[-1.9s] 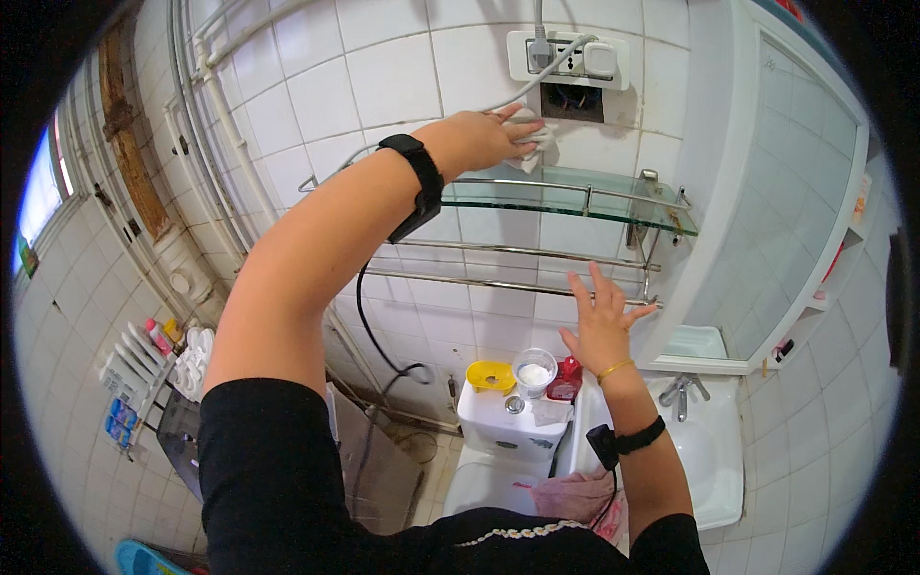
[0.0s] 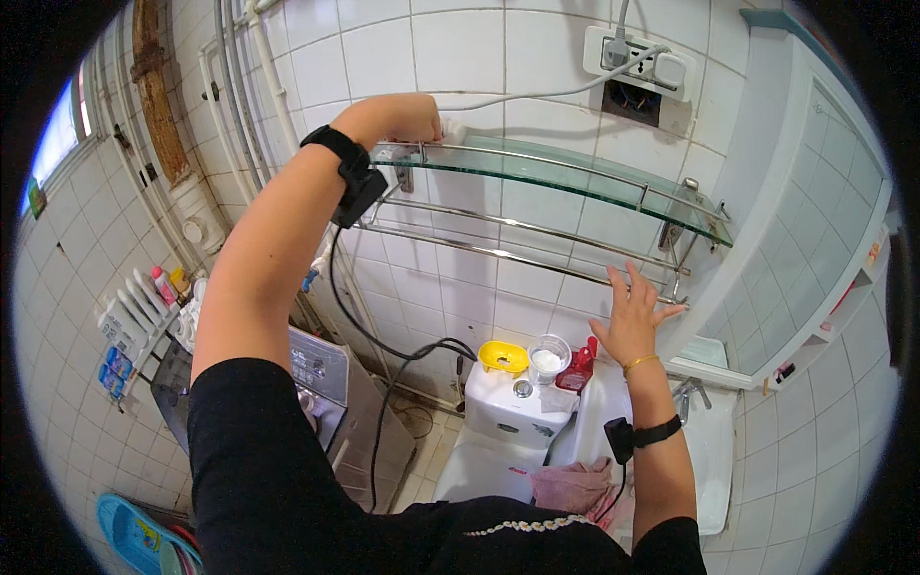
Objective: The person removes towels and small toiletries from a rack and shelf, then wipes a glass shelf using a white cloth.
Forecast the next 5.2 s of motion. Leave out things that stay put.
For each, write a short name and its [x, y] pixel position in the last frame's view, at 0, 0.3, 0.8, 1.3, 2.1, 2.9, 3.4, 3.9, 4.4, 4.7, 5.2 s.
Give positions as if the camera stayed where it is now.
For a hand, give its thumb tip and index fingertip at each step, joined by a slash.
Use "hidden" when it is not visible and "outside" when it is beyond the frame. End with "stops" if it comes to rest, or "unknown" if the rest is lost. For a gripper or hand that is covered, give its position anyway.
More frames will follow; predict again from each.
white cleaning cloth: [450, 134] [514, 153] [486, 135] [509, 134] [551, 129] [467, 165] [349, 156] [355, 152] [313, 164] [328, 145] [326, 152]
left hand: [438, 151]/[432, 158] [513, 157]/[485, 164] [474, 144]/[460, 150] [493, 156]/[476, 158] [512, 131]/[531, 123] [443, 200]/[463, 167] [346, 194]/[351, 171] [349, 182]/[352, 171] [310, 184]/[319, 177] [326, 176]/[334, 169] [318, 180]/[330, 172]
right hand: [594, 340]/[608, 284] [588, 341]/[604, 283] [567, 333]/[577, 271] [566, 329]/[575, 272] [567, 333]/[577, 280] [564, 334]/[578, 279] stops

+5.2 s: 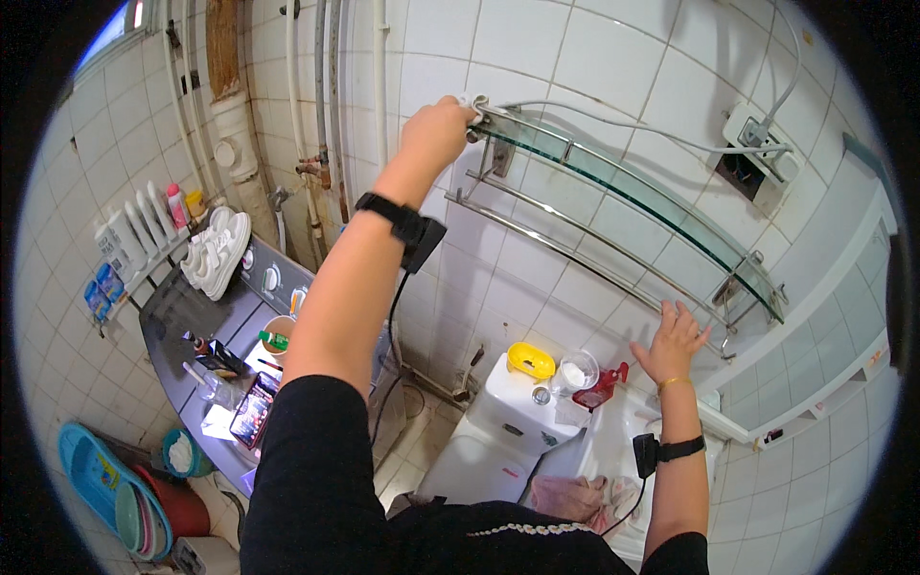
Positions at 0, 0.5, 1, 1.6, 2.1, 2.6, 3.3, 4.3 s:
white cleaning cloth: [471, 112] [470, 108] [501, 122] [552, 143] [547, 118] [624, 159] [581, 158] [735, 251]
left hand: [455, 138]/[467, 135] [450, 141]/[464, 136] [474, 155]/[499, 149] [528, 175]/[544, 164] [512, 122]/[525, 116] [609, 178]/[626, 164] [561, 161]/[603, 159] [743, 282]/[749, 274]

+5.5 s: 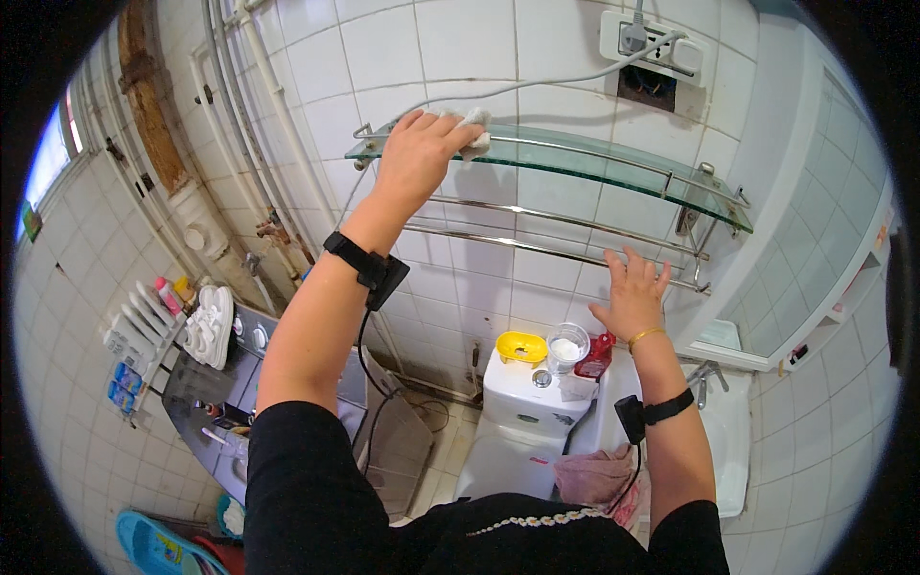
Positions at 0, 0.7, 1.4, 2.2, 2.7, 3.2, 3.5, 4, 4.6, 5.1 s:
white cleaning cloth: [469, 134] [568, 144] [581, 140] [632, 168] [622, 168] [609, 162] [610, 179] [612, 180] [648, 187] [469, 156]
left hand: [440, 153]/[473, 140] [577, 176]/[598, 158] [556, 165]/[595, 148] [611, 224]/[639, 208] [597, 226]/[622, 188] [590, 219]/[607, 184] [610, 225]/[615, 187] [609, 210]/[620, 191] [645, 223]/[661, 200] [468, 182]/[476, 158]

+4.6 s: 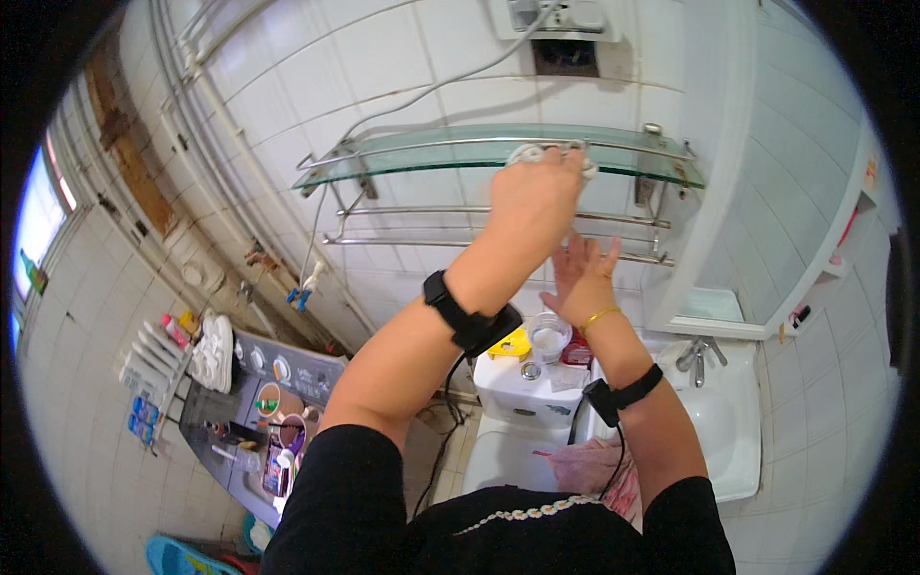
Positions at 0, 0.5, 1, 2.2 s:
white cleaning cloth: [553, 158] [381, 167] [326, 194] [325, 182]
left hand: [557, 197]/[572, 168] [383, 191]/[389, 167] [334, 225]/[338, 204] [325, 209]/[334, 189]

